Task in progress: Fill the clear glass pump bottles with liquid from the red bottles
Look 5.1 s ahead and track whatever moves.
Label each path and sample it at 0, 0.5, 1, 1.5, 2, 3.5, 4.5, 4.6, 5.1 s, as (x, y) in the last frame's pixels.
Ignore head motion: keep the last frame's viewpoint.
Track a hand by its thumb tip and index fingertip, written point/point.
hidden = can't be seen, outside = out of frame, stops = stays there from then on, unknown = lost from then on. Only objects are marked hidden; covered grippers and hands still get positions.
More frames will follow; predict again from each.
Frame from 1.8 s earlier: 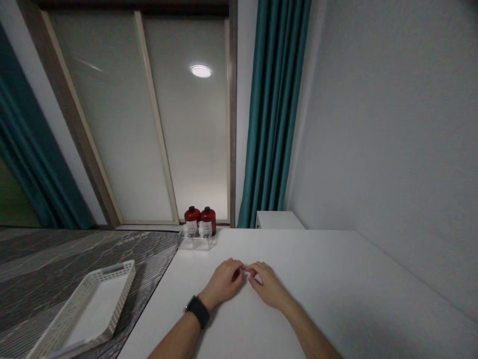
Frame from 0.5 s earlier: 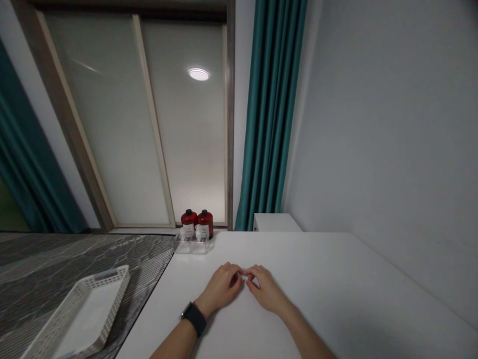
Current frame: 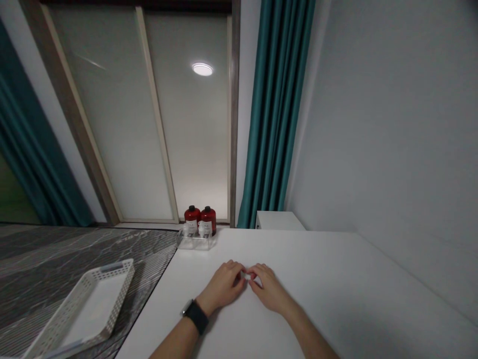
red bottle with white label: (208, 221) (208, 221) (208, 221) (208, 221) (208, 221) (211, 223) (257, 244) (264, 247) (278, 256)
clear glass bottle: (205, 242) (205, 242) (205, 242) (205, 242) (204, 245) (209, 251) (225, 257) (234, 258) (248, 261)
white pump head with tube: (205, 230) (205, 230) (205, 230) (205, 230) (204, 232) (207, 239) (224, 242) (233, 242) (248, 246)
black bottle cap: (208, 208) (208, 208) (208, 208) (208, 208) (208, 208) (211, 211) (259, 227) (266, 230) (282, 239)
left hand: (241, 280)/(246, 277) (227, 259)/(231, 257) (202, 252)/(205, 249) (191, 249)/(191, 242) (196, 251)/(193, 240) (208, 256)/(203, 244) (221, 259)/(220, 243) (228, 262)/(229, 244) (243, 264)/(245, 248)
right hand: (253, 281)/(246, 277) (253, 282)/(245, 278) (234, 295)/(224, 287) (212, 249)/(208, 235) (211, 248)/(207, 241) (206, 219)/(211, 209) (254, 237)/(259, 222) (261, 240)/(265, 224) (276, 248)/(281, 231)

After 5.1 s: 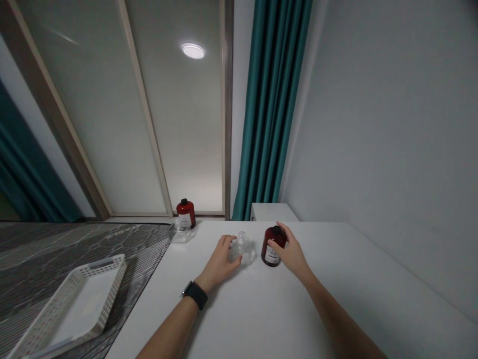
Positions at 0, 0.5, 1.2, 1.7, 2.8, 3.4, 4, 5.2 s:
clear glass bottle: (243, 253) (242, 255) (245, 263) (247, 267) stops
white pump head with tube: (242, 238) (241, 240) (243, 243) (249, 257) (246, 257) (248, 251) (248, 255) (248, 255)
left hand: (237, 256)/(239, 240) (237, 259)/(239, 243) (241, 265)/(242, 246) (245, 266)/(248, 252) (249, 263)/(243, 258) (247, 265)/(243, 260) (247, 268)/(245, 260) (246, 269)/(246, 257)
right hand: (270, 239)/(275, 223) (278, 244)/(284, 226) (253, 274)/(257, 243) (250, 282)/(250, 252) (247, 283)/(250, 252) (252, 279)/(252, 250) stops

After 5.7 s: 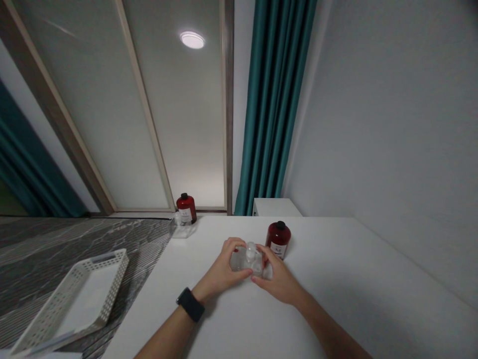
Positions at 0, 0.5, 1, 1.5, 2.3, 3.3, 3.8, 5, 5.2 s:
white pump head with tube: (251, 250) (250, 255) (252, 254) (259, 245) (267, 248) (273, 247) (273, 247) (295, 257) (297, 257)
left hand: (249, 270)/(248, 248) (250, 279)/(246, 256) (250, 283)/(248, 259) (249, 284)/(248, 258) (249, 286)/(247, 259) (249, 285)/(248, 260) (249, 285)/(247, 260) (250, 281)/(248, 260) (250, 280)/(249, 259)
right hand: (255, 277)/(254, 247) (256, 271)/(251, 251) (251, 263)/(254, 238) (256, 252)/(258, 233) (264, 253)/(267, 236) (270, 251)/(276, 233) (269, 252)/(276, 234) (290, 261)/(297, 237) (291, 258)/(293, 245)

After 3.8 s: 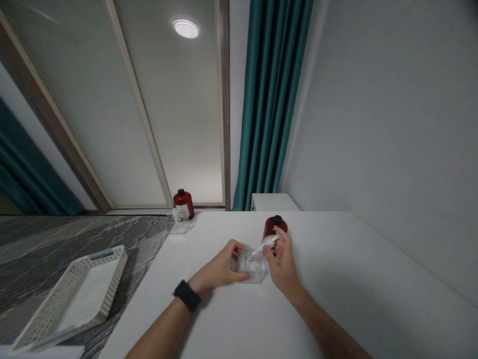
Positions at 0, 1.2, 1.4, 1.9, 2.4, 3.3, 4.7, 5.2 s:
clear glass bottle: (251, 265) (252, 265) (253, 264) (254, 264) (253, 264) (253, 264) (251, 263) (243, 257)
white pump head with tube: (270, 241) (293, 252) (295, 251) (294, 246) (293, 246) (300, 242) stops
left hand: (247, 278)/(245, 255) (248, 275)/(245, 255) (248, 274)/(246, 254) (248, 273)/(246, 254) (247, 274)/(246, 253) (247, 273)/(247, 254) (246, 271)/(246, 251) (240, 265)/(239, 246)
right hand: (266, 246)/(273, 229) (286, 254)/(294, 232) (288, 252)/(290, 239) (289, 249)/(292, 229) (292, 249)/(292, 246) (296, 243)/(297, 237) (298, 233)/(293, 227) (272, 231)/(276, 218)

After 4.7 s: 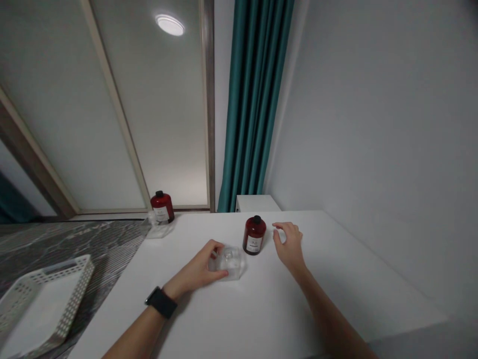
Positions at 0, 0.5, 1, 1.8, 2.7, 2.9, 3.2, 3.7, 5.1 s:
red bottle with white label: (254, 236) (253, 237) (254, 237) (235, 255) (224, 267) (223, 269) (222, 268) (223, 268) (229, 262)
clear glass bottle: (231, 263) (224, 258) (224, 254) (210, 239) (209, 234) stops
black bottle cap: (257, 219) (257, 221) (258, 220) (237, 237) (226, 248) (226, 250) (223, 249) (225, 248) (230, 242)
left hand: (225, 271)/(226, 252) (220, 266)/(219, 248) (220, 259)/(219, 238) (205, 239)/(201, 224) (221, 251)/(229, 239) (222, 251)/(231, 242) (220, 250)/(228, 244) (221, 251)/(219, 247) (223, 253)/(226, 244)
right hand: (276, 232)/(272, 227) (251, 231)/(255, 218) (251, 230)/(265, 214) (232, 253)/(241, 227) (229, 265)/(231, 235) (226, 268)/(231, 237) (225, 269)/(232, 235) (225, 270)/(234, 235) (239, 260)/(235, 241)

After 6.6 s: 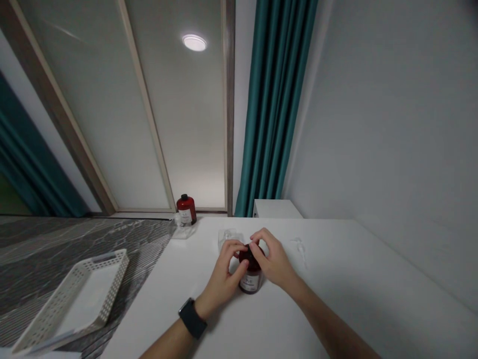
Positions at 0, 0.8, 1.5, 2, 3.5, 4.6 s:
black bottle cap: (252, 247) (252, 248) (252, 250) (253, 249) (271, 240) hidden
right hand: (253, 243)/(253, 248) (258, 248)/(251, 246) (254, 252)/(247, 243) (254, 253)/(251, 244) (273, 242)/(273, 237) (264, 248)/(259, 239)

